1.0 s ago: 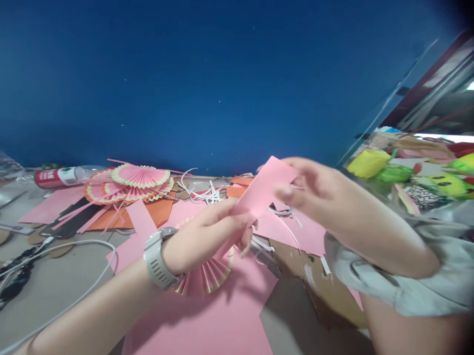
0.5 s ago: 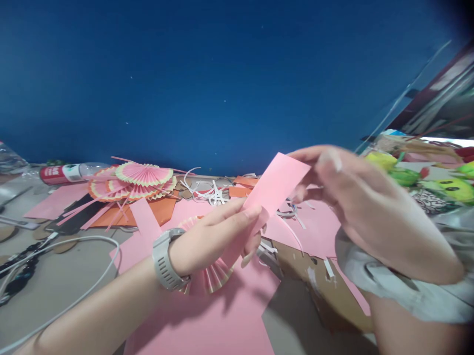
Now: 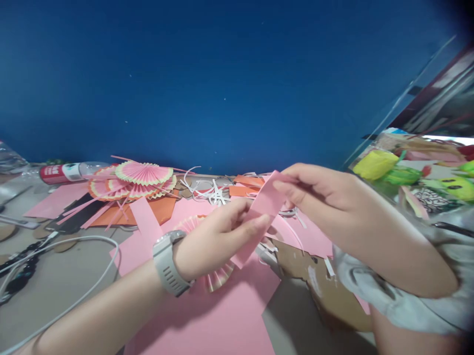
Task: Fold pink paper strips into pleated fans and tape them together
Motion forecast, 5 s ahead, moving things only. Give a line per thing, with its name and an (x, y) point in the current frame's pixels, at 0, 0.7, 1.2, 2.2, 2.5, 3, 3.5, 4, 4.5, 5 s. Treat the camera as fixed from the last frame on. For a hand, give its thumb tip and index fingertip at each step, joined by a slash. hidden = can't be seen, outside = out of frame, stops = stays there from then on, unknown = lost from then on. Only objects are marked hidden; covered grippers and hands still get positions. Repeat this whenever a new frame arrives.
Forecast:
pink paper strip: (259, 213) (250, 206) (265, 197) (261, 203) (273, 212) (264, 208) (262, 220) (276, 219) (266, 210) (261, 208)
left hand: (268, 215)/(270, 227) (269, 212)/(255, 224) (263, 213)/(270, 239) (264, 210)/(272, 232) (274, 227)/(282, 252) (259, 221)/(271, 257) (267, 228)/(269, 263) (281, 236)/(289, 267) (268, 219)/(270, 256) (265, 217)/(269, 252)
right hand: (280, 185)/(277, 194) (267, 192)/(274, 205) (257, 198)/(268, 209) (261, 195)/(269, 212) (279, 192)/(288, 223) (270, 205)/(271, 225) (264, 211)/(274, 228) (275, 185)/(288, 207) (268, 185)/(270, 199) (261, 194)/(272, 215)

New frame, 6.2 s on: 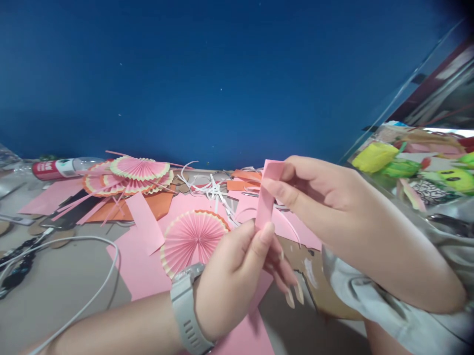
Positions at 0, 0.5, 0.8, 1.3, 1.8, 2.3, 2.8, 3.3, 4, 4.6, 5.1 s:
pink paper strip: (264, 209) (273, 206) (279, 203) (278, 205) (273, 201) (284, 209) (286, 209) (316, 171) (250, 211) (230, 241) (243, 220)
left hand: (269, 222)/(279, 253) (273, 232)/(288, 266) (279, 236)/(294, 275) (276, 239)/(288, 272) (271, 234)/(281, 266) (296, 251)/(316, 264) (298, 254)/(318, 260) unknown
right hand: (268, 182)/(274, 196) (277, 169)/(286, 188) (285, 161)/(295, 183) (281, 164)/(294, 184) (279, 163)/(293, 184) (287, 158)/(302, 179) (296, 154)/(305, 175) (334, 137)/(338, 160) (251, 183)/(261, 199) (270, 188)/(284, 228) (258, 199)/(272, 219)

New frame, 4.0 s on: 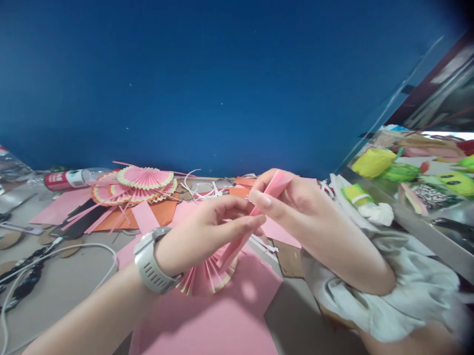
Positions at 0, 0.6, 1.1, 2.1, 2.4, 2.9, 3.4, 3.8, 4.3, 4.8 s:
pink paper strip: (253, 219) (235, 248) (247, 228) (250, 193) (263, 196) (266, 199) (272, 203) (258, 199) (251, 204) (250, 197)
left hand: (266, 219)/(266, 222) (257, 215)/(264, 232) (248, 211)/(251, 229) (247, 210)/(256, 216) (252, 217)/(257, 227) (263, 212)/(265, 265) (276, 228)/(271, 263) (258, 213)/(267, 255) (249, 201)/(260, 240) (245, 212)/(243, 227)
right hand: (253, 193)/(262, 208) (270, 199)/(285, 236) (260, 208)/(273, 226) (263, 206)/(278, 238) (259, 203)/(262, 205) (267, 216)/(255, 210) (263, 201)/(258, 212) (259, 189)/(259, 211) (269, 190)/(267, 209) (261, 212)/(267, 232)

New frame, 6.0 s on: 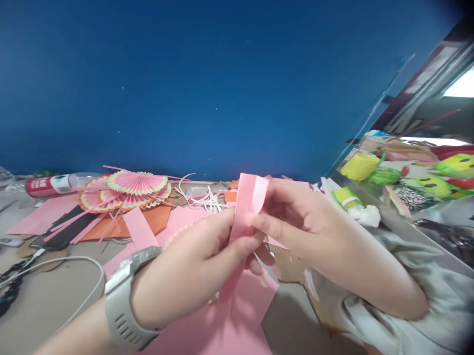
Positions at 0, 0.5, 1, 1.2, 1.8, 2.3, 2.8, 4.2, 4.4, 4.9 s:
pink paper strip: (241, 227) (250, 215) (251, 215) (252, 215) (242, 209) (242, 208) (236, 214) (241, 220) (242, 221) (248, 218)
left hand: (259, 231)/(263, 246) (259, 222)/(254, 248) (261, 223)/(262, 248) (267, 228)/(268, 251) (249, 217)/(249, 234) (249, 218)/(247, 239) (254, 212)/(257, 230) (262, 220)/(265, 234) (262, 220)/(266, 235) (259, 225)/(258, 242)
right hand: (252, 214)/(244, 208) (254, 207)/(252, 209) (260, 199)/(255, 214) (267, 188)/(264, 210) (260, 193)/(256, 207) (255, 194)/(256, 209) (264, 186)/(259, 214) (259, 190)/(270, 217) (259, 187)/(270, 212) (268, 176)/(280, 199)

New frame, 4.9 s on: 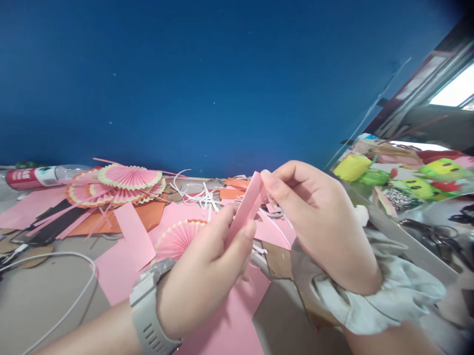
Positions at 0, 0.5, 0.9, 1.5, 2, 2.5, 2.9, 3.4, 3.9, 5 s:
pink paper strip: (244, 215) (250, 214) (256, 215) (252, 200) (254, 199) (256, 190) (259, 188) (264, 186) stops
left hand: (254, 222)/(253, 239) (266, 221)/(261, 246) (270, 231)/(271, 252) (261, 219)/(260, 229) (261, 222)/(262, 238) (259, 215)/(263, 231) (262, 221)/(269, 239) (265, 230)/(273, 256) (255, 220)/(255, 250) (261, 222)/(265, 246)
right hand: (266, 172)/(276, 196) (278, 174)/(282, 198) (283, 166)/(290, 188) (256, 189)/(277, 210) (259, 190)/(273, 210) (249, 200)/(251, 212) (252, 196)/(251, 206) (259, 196)/(255, 203) (254, 190)/(272, 212) (258, 190)/(267, 207)

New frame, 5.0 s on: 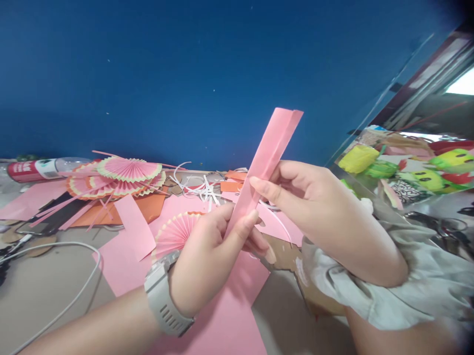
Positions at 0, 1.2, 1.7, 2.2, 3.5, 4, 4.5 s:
pink paper strip: (261, 172) (278, 155) (284, 149) (294, 178) hidden (259, 240) (264, 257)
left hand: (259, 212)/(263, 236) (249, 204)/(247, 230) (255, 208)/(247, 227) (269, 226)/(257, 244) (295, 286)/(280, 295) (273, 228)/(275, 263) (285, 240)/(285, 272)
right hand: (257, 179)/(266, 197) (277, 158)/(278, 183) (257, 176)/(277, 206) unknown

